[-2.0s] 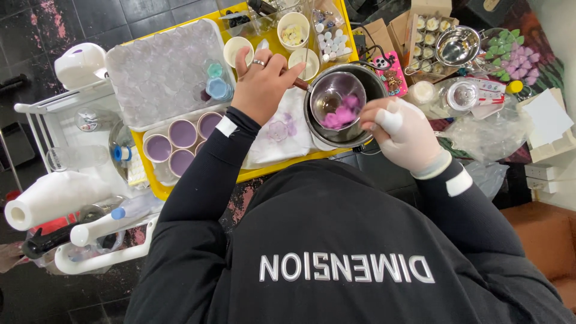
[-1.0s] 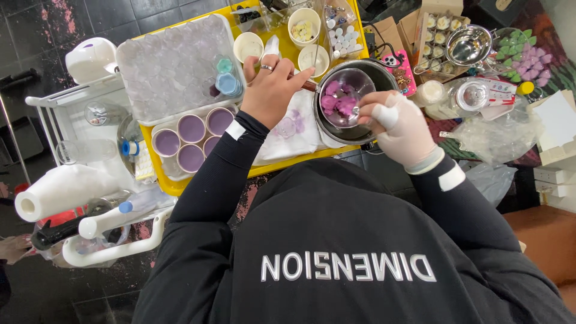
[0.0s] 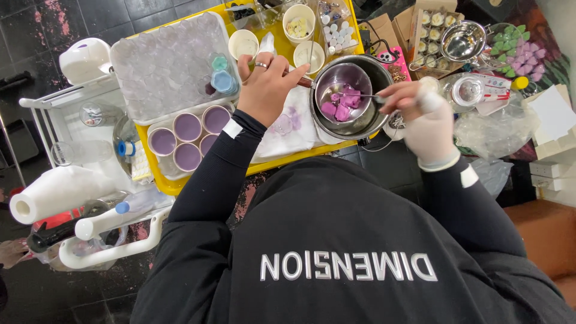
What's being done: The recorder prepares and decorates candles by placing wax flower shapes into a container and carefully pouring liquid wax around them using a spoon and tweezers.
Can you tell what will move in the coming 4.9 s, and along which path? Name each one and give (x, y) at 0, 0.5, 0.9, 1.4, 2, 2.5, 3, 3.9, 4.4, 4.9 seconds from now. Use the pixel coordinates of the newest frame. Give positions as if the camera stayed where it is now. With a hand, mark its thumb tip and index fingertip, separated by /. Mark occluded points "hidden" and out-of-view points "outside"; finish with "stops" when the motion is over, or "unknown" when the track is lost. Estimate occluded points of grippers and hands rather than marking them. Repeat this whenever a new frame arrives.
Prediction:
long metal spoon with pale handle: (376, 97) (391, 94) (409, 108) (399, 91) (398, 92) (409, 87) (394, 86) (399, 96) (411, 95) (413, 97)
left hand: (287, 78)/(305, 66) (286, 78)/(304, 66) (283, 78)/(302, 65) (283, 77)/(302, 64) (284, 80)/(304, 65) (285, 81)/(304, 66) (290, 82)/(306, 64) (285, 118)/(259, 88) (290, 87)/(294, 78) (288, 89)/(294, 83)
right hand: (400, 97)/(392, 103) (424, 96)/(422, 78) (439, 115)/(442, 107) (432, 83)/(429, 72) (435, 75)/(428, 70) (450, 57)/(449, 49) (430, 65)/(420, 63) (421, 91)/(424, 70) (442, 93)/(454, 89) (448, 92)/(458, 90)

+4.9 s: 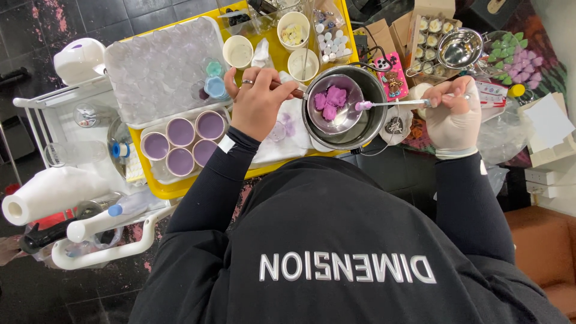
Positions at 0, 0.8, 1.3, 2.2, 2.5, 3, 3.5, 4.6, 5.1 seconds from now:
long metal spoon with pale handle: (411, 103) (416, 95) (402, 94) (436, 90) (433, 117) (402, 152) (391, 132) (408, 126) (356, 135)
small clear plastic cup: (276, 131) (276, 131) (278, 133) (273, 141) (292, 144) (327, 134) (332, 121) (322, 99) (320, 98)
left hand: (287, 94)/(293, 88) (274, 120)/(245, 91) (291, 145)/(270, 115) (286, 144)/(268, 131) (310, 151)/(286, 127) (344, 142)/(331, 114) (330, 127)/(329, 100) (299, 80)/(319, 79) (302, 73)/(326, 86)
right hand: (446, 98)/(456, 96) (463, 71)/(460, 59) (434, 78)/(435, 65) (489, 91)/(489, 71) (506, 121)/(481, 116) (452, 184)/(453, 159) (440, 158)/(441, 146) (482, 149)/(466, 132) (376, 169)/(378, 155)

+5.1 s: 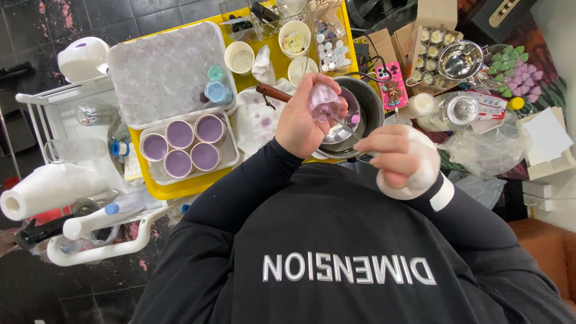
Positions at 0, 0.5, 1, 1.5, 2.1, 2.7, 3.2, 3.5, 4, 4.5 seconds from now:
long metal spoon with pale handle: (358, 138) (369, 128) (372, 133) (420, 124) (387, 119) (400, 134) (390, 135) (404, 132) (364, 134) (370, 137)
small clear plastic cup: (324, 101) (333, 96) (330, 87) (325, 93) (338, 93) (334, 91) (335, 89) (334, 93) (335, 100) (335, 100)
left hand: (306, 75)/(329, 89) (313, 74)/(331, 83) (308, 64)/(330, 69) (304, 71)/(325, 67) (341, 91)/(340, 73) (328, 80)/(335, 64) (330, 79)/(336, 64) (312, 69)/(335, 71) (321, 68)/(343, 81) (316, 72)/(337, 81)
right hand: (377, 172)/(379, 158) (402, 161)/(396, 144) (392, 157)/(396, 146) (525, 147)/(483, 129) (430, 142)/(420, 127) (475, 179)/(448, 151) (453, 165)/(432, 143) (480, 175)/(456, 148) (378, 172)/(385, 159) (399, 174)/(396, 156)

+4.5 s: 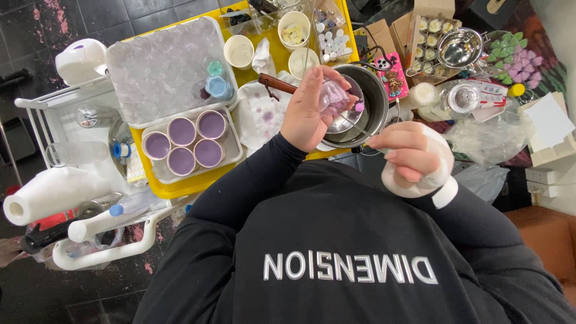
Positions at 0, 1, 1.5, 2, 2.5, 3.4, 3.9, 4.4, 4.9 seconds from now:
long metal spoon with pale handle: (367, 134) (369, 134) (376, 131) (403, 138) (373, 125) (383, 127) (379, 124) (358, 127) (368, 134)
small clear plastic cup: (332, 98) (338, 96) (343, 94) (332, 92) (337, 95) (338, 92) (333, 93) (340, 95) (343, 94)
left hand: (312, 70)/(334, 79) (327, 77)/(341, 74) (340, 82)/(347, 72) (320, 68)/(338, 62) (325, 75)/(339, 69) (324, 74)/(338, 68) (320, 74)/(332, 70) (336, 78)/(346, 71) (341, 78)/(348, 68)
right hand: (398, 171)/(395, 153) (393, 171)/(394, 153) (398, 166)/(398, 150) (483, 181)/(459, 154) (398, 158)/(397, 142) (427, 161)/(416, 141) (408, 157)/(406, 140) (368, 170)/(373, 149) (384, 178)/(388, 159)

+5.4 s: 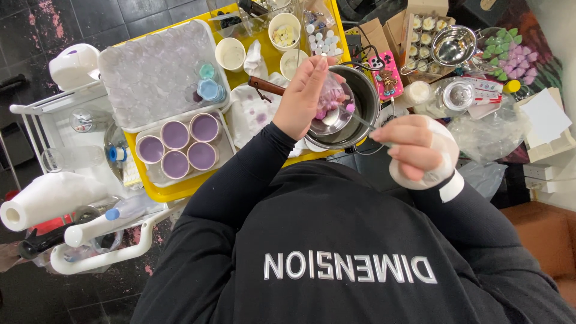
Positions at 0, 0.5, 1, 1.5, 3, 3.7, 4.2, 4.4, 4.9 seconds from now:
long metal spoon with pale handle: (371, 127) (361, 132) (377, 124) (381, 131) (381, 128) (393, 109) (401, 120) (404, 122) (369, 124)
small clear plastic cup: (329, 92) (333, 95) (336, 95) (338, 96) (344, 99) (339, 94) (331, 83) (330, 90) (338, 100)
left hand: (319, 63)/(334, 63) (317, 68)/(336, 70) (324, 70)/(340, 71) (324, 71)/(341, 70) (338, 85)/(348, 78) (335, 88)/(341, 75) (329, 70)/(330, 60) (312, 60)/(333, 72) (340, 71)/(342, 74)
right hand: (395, 167)/(398, 150) (381, 175)/(385, 155) (398, 160)/(403, 144) (409, 170)/(409, 152) (409, 165)/(405, 147) (457, 120)/(431, 106) (461, 143)/(438, 128) (459, 158)/(448, 143) (383, 177)/(383, 148)

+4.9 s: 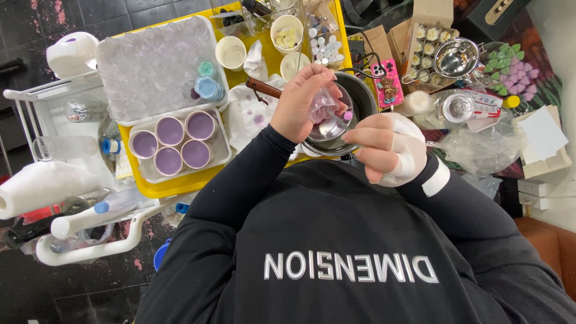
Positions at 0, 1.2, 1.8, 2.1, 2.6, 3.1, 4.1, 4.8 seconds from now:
long metal spoon with pale handle: (347, 128) (367, 129) (351, 137) (352, 126) (349, 127) (352, 120) (375, 129) (333, 130)
left hand: (326, 74)/(328, 76) (315, 73)/(322, 69) (317, 73)/(323, 73) (318, 72)/(325, 71) (320, 77)/(326, 73) (305, 69)/(324, 67) (302, 82)/(307, 60) (307, 79)/(310, 81)
right hand: (359, 180)/(360, 152) (405, 172)/(400, 152) (377, 190)/(377, 165) (366, 160)/(372, 145) (367, 166)/(372, 149) (379, 148)/(380, 138) (438, 170)/(419, 149) (348, 177)/(351, 155)

